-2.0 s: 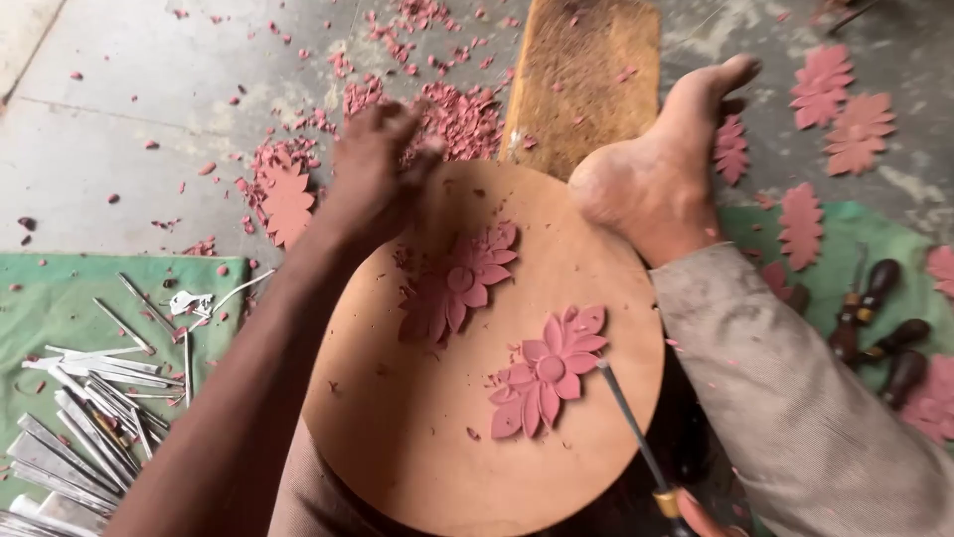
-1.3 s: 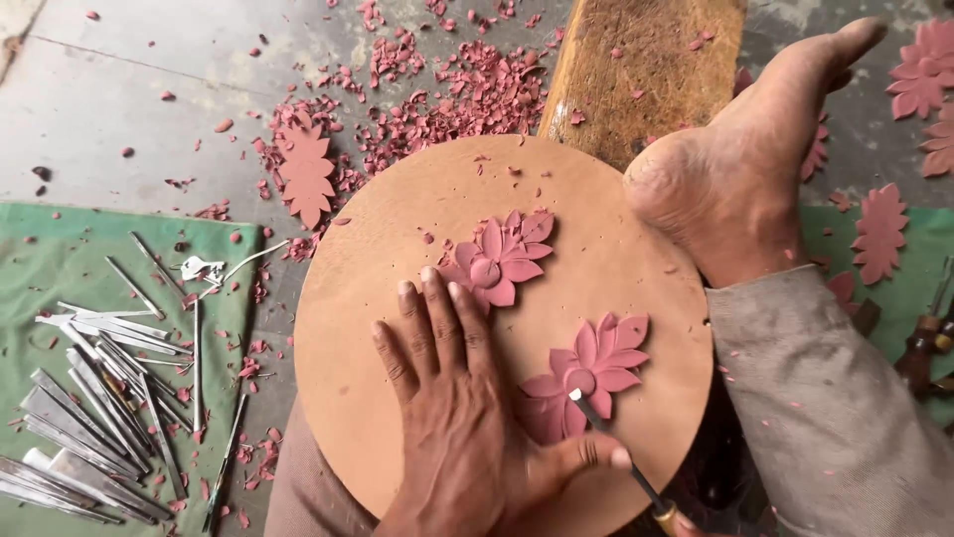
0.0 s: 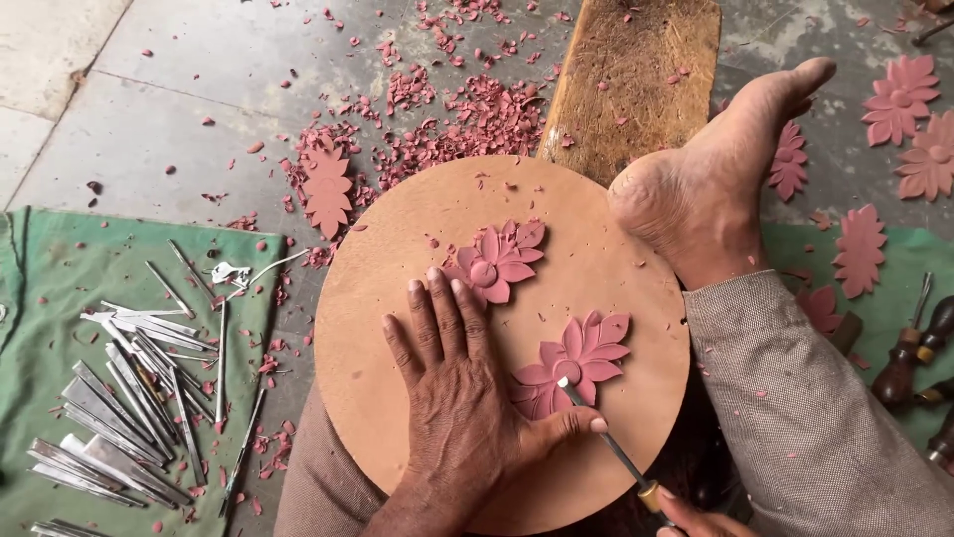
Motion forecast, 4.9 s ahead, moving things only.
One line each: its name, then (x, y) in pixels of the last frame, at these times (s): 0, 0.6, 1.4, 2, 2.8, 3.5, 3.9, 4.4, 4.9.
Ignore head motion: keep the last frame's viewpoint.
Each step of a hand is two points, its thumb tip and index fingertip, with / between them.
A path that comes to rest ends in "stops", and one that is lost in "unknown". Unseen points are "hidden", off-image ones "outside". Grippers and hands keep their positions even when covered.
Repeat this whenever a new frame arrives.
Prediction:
left hand: (601, 427)/(452, 285) (589, 410)/(450, 283) (592, 418)/(452, 288) (595, 428)/(448, 289) (595, 413)/(451, 287) (600, 419)/(458, 287) (599, 431)/(454, 286) (598, 419)/(454, 285) (588, 404)/(452, 283)

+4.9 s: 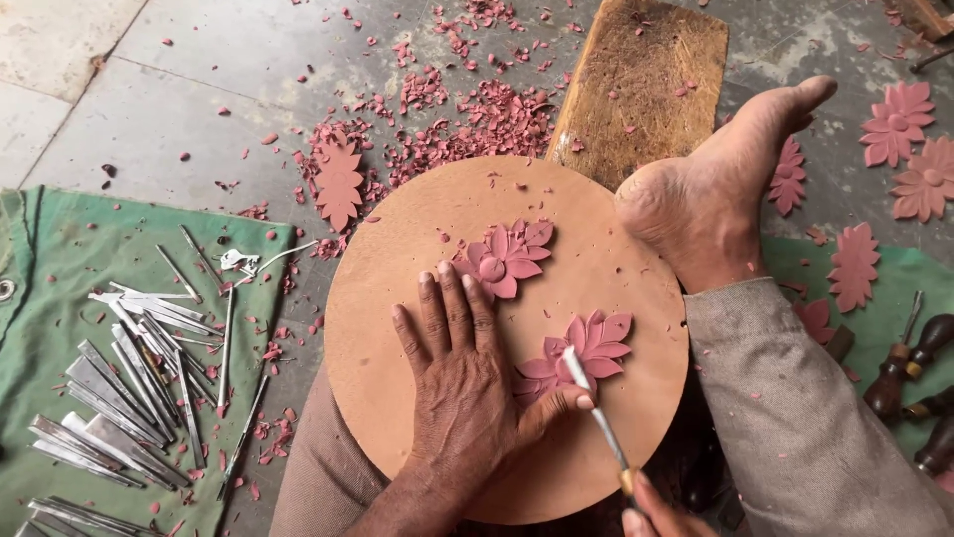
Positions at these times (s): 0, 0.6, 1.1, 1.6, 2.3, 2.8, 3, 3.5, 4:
left hand: (591, 405)/(460, 281) (596, 424)/(455, 280) (597, 419)/(456, 280) (594, 415)/(456, 279) (588, 400)/(454, 278) (596, 412)/(456, 280) (603, 413)/(458, 287) (602, 434)/(462, 276) (605, 430)/(468, 276)

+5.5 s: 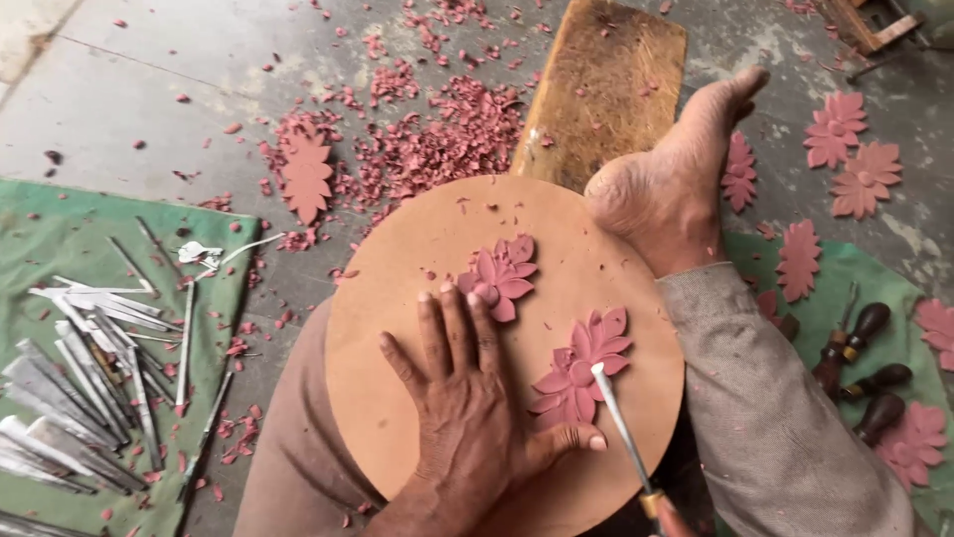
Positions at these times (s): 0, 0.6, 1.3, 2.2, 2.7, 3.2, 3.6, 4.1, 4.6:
wooden-handled carving chisel: hidden hidden hidden hidden hidden (600, 455) (604, 468) (631, 464) (636, 459)
round wooden board with pink flower carvings: (504, 358) (498, 355) (496, 354) (497, 357) (494, 355) (494, 358) (496, 363) (492, 364) (479, 362)
left hand: (599, 446)/(463, 296) (600, 428)/(471, 273) (598, 432)/(468, 273) (592, 420)/(463, 273) (590, 414)/(463, 273) (589, 410)/(464, 274) (592, 419)/(465, 278) (521, 297)/(473, 203) (400, 255)/(372, 227)

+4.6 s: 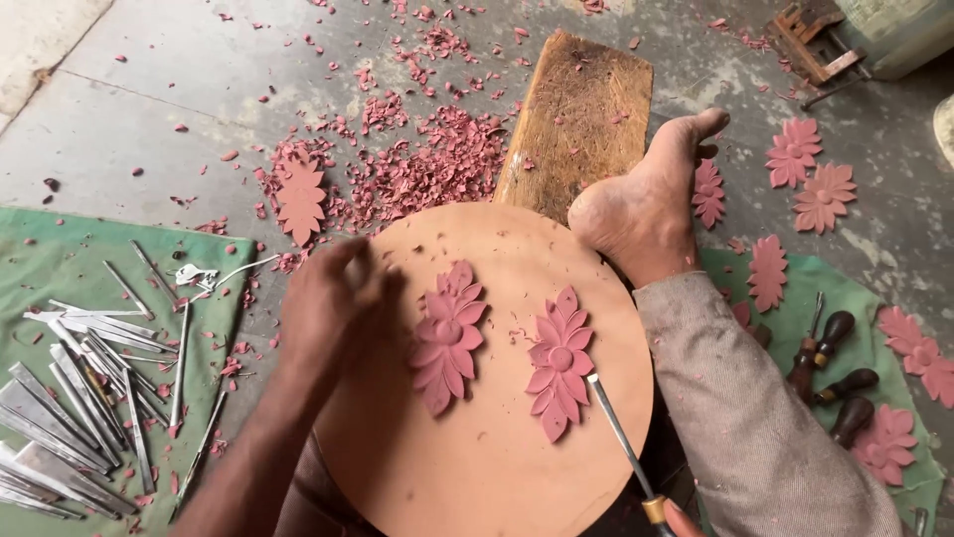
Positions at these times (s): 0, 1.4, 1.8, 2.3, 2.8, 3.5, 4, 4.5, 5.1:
wooden-handled carving chisel: (635, 465) (610, 442) (609, 439) (611, 441) (632, 422) (596, 444) (600, 428) (587, 444) (591, 426)
left hand: (401, 273)/(373, 247) (587, 404)/(459, 268) (592, 417)/(461, 269) (593, 409)/(467, 274) (583, 411)/(465, 268) (586, 396)/(461, 265) (583, 401)/(458, 259) (577, 401)/(459, 266) (573, 386)/(461, 266)
right hand: (583, 178)/(711, 126) (556, 215)/(682, 162) (553, 188)/(702, 125) (554, 185)/(713, 111) (551, 235)/(668, 176) (552, 291)/(652, 237) (562, 297)/(664, 250) (565, 296)/(666, 249) (573, 190)/(719, 120)

